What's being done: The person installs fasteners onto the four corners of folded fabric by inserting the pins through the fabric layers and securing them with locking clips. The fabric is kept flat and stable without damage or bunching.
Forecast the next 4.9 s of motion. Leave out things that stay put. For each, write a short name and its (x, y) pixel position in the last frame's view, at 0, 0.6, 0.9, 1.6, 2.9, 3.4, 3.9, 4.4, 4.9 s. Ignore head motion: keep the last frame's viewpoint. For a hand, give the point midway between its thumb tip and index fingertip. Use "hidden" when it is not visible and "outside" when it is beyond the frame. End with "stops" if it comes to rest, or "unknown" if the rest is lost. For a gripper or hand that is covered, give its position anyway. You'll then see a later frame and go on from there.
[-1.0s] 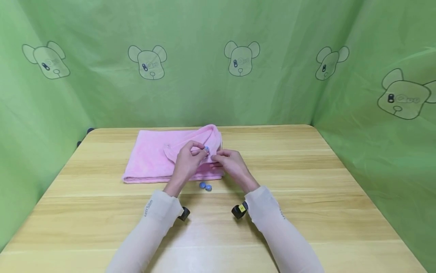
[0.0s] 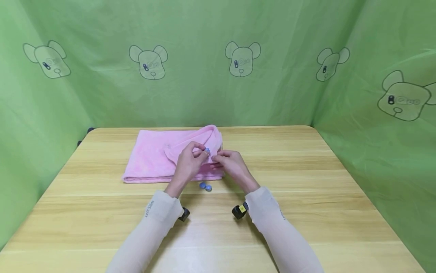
left hand: (218, 150) (218, 150) (220, 152) (221, 151) (222, 160) (219, 160) (189, 146) (180, 152) (194, 149)

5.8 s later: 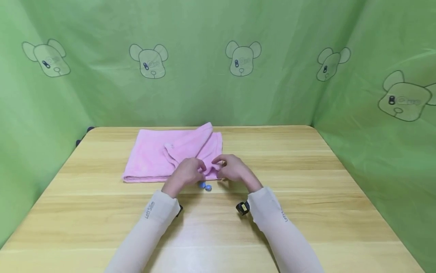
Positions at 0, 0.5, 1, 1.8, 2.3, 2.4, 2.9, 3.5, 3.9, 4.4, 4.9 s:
left hand: (216, 174) (221, 167) (222, 165) (212, 154) (212, 155) (212, 155) (212, 153) (215, 155) stops
right hand: (226, 168) (228, 161) (227, 159) (257, 163) (255, 169) (255, 170) (250, 168) (228, 161) (223, 161) stops

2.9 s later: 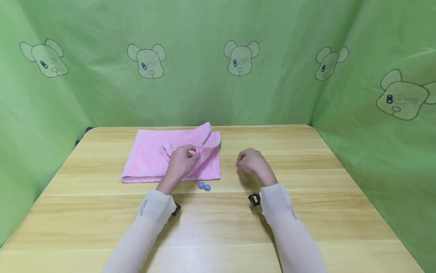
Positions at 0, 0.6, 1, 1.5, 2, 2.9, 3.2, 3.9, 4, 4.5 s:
left hand: (210, 153) (214, 155) (214, 157) (215, 157) (215, 155) (218, 161) stops
right hand: (249, 167) (227, 160) (222, 161) stops

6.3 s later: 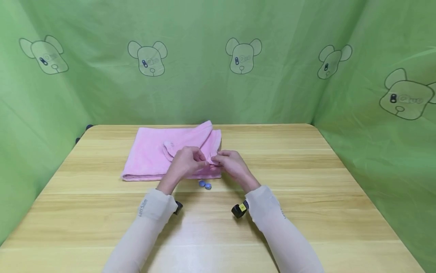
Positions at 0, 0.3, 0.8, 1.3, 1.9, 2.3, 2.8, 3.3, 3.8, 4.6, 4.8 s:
round blue locking clip: (202, 184) (202, 184) (203, 183) (204, 168) (205, 151) (206, 150) (207, 152) stops
left hand: (217, 164) (214, 179) (213, 183) (214, 171) (216, 150) (217, 150) stops

